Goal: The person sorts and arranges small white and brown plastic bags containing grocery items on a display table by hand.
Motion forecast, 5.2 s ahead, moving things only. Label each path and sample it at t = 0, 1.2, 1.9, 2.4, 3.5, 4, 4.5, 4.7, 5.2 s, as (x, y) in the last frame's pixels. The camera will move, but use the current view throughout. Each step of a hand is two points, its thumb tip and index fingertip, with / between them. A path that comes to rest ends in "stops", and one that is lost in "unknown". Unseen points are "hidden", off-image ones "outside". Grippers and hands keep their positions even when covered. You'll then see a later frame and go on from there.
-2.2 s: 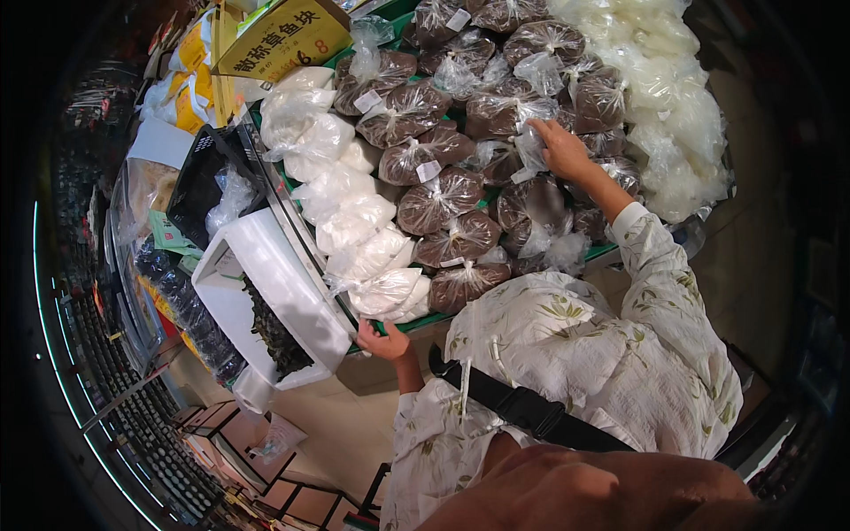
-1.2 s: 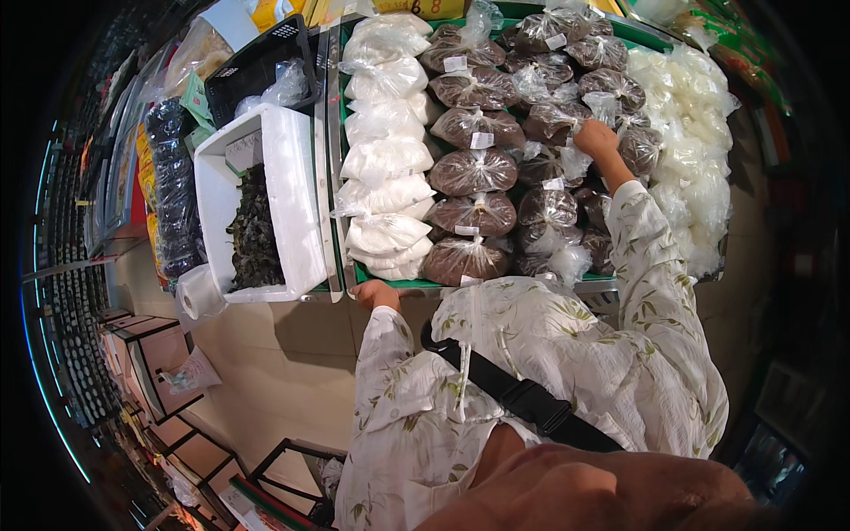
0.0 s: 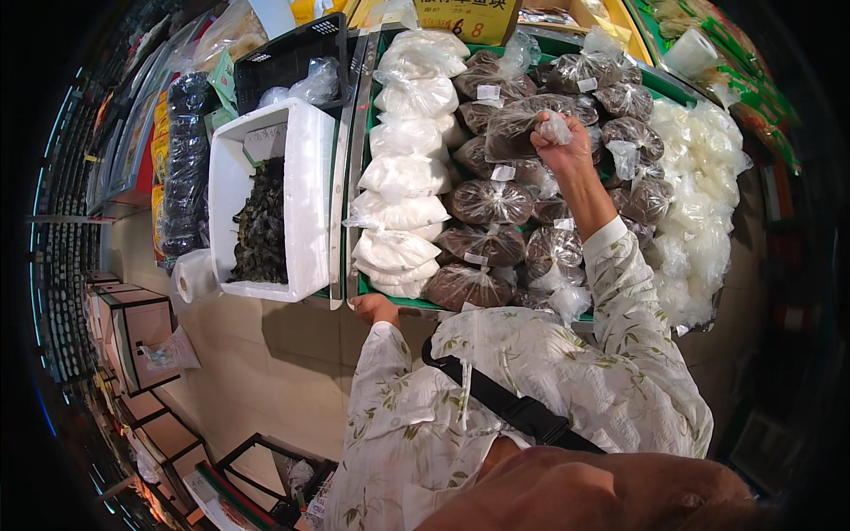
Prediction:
clear bag of brown sugar: (526, 130) (490, 109) (497, 116) stops
clear bag of brown sugar: (578, 74) (578, 74) (570, 72) (565, 78) (509, 108) (496, 78) (492, 77) (499, 80) (507, 82)
left hand: (351, 299)/(369, 300) (348, 306)/(362, 307) (346, 308)/(363, 310) (346, 313)/(366, 318) (347, 303)/(365, 308) (352, 305)/(365, 313) (346, 305)/(365, 309) (347, 303)/(364, 310) (349, 300)/(355, 311)
right hand: (558, 117)/(556, 113) (526, 86)/(517, 90) (586, 67)/(586, 62) (577, 57)/(584, 56) (558, 68)/(554, 78) (526, 48)/(522, 53) (508, 50)/(506, 54) (528, 60)/(527, 55) (646, 150)/(636, 131)

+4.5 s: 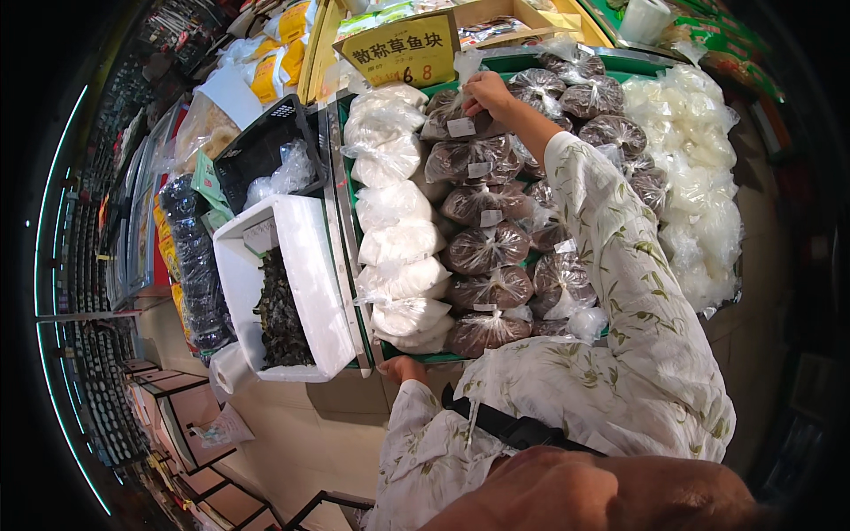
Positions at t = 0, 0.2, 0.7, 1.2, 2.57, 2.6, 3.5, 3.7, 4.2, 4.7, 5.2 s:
clear bag of brown sugar: (612, 135) (612, 135) (612, 135) (612, 135) (612, 135) (612, 135) (612, 135) (604, 139) (601, 138) (554, 171) (465, 205)
right hand: (462, 86)/(462, 90) (484, 91)/(482, 85) (628, 144)/(614, 127) (519, 121)/(523, 95) (473, 64)/(472, 63) (470, 64)/(469, 62) (540, 121)/(532, 106) (617, 133)/(602, 115) (616, 121)/(619, 115) (574, 124)/(581, 137) (478, 160)/(493, 170)

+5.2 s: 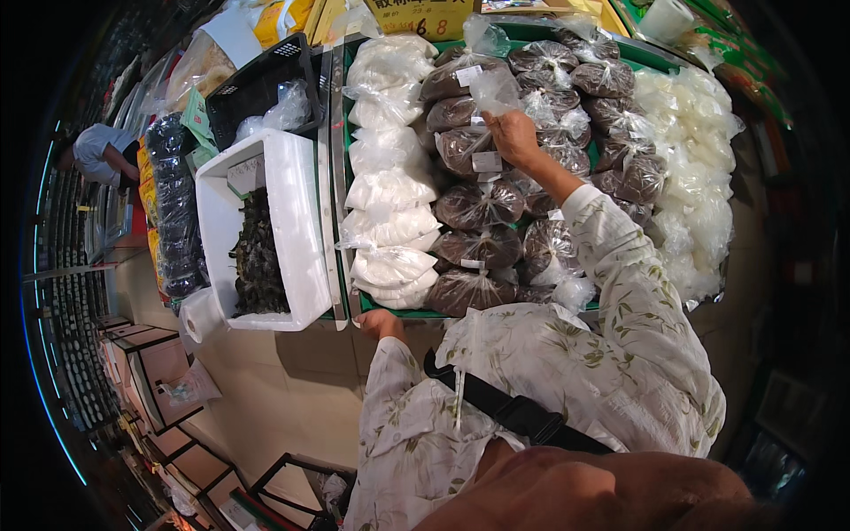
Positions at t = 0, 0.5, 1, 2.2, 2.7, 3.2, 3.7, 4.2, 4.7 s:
left hand: (355, 322)/(372, 322) (355, 321)/(374, 320) (359, 326)/(372, 327) (359, 313)/(374, 318) (358, 314)/(373, 317) (359, 314)/(374, 318) (361, 315)/(371, 321) (397, 314)/(374, 320) (367, 305)/(380, 313)
right hand: (482, 114)/(495, 127) (482, 132)/(486, 126) (474, 127)/(478, 129) (638, 178)/(653, 162) (643, 176)/(655, 164) (648, 163)/(657, 161) (643, 177)/(649, 168) (641, 188)/(652, 165) (668, 157)/(675, 154)

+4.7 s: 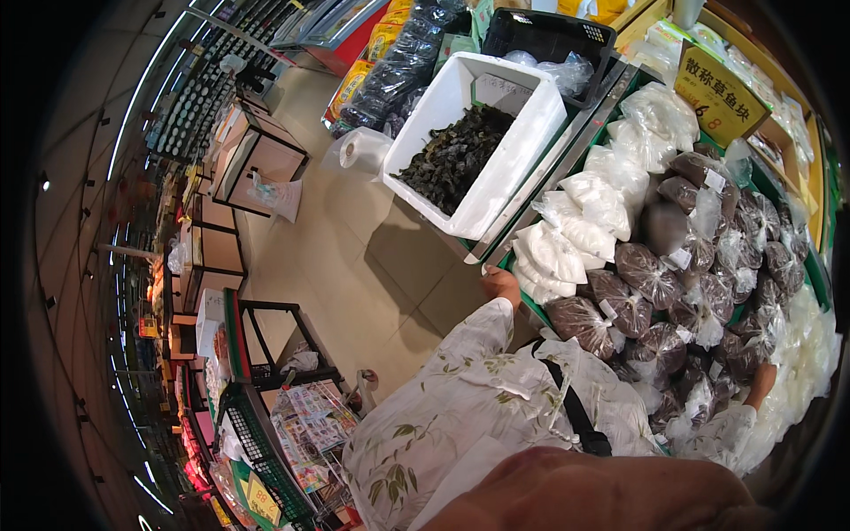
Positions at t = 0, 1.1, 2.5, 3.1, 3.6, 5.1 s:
right hand: (761, 365)/(766, 368) (757, 356)/(757, 355) (687, 287)/(694, 291) (683, 280)/(689, 278) (661, 378)/(671, 364) (676, 349)/(669, 354)

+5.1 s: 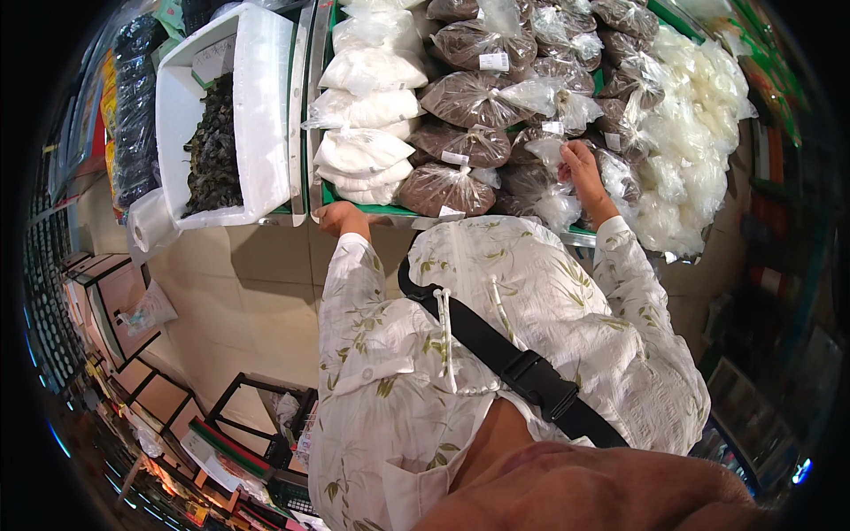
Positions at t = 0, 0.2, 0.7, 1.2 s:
right hand: (564, 146)/(560, 154) (549, 199)/(564, 187) (559, 196)/(566, 180) (553, 216)/(568, 201)

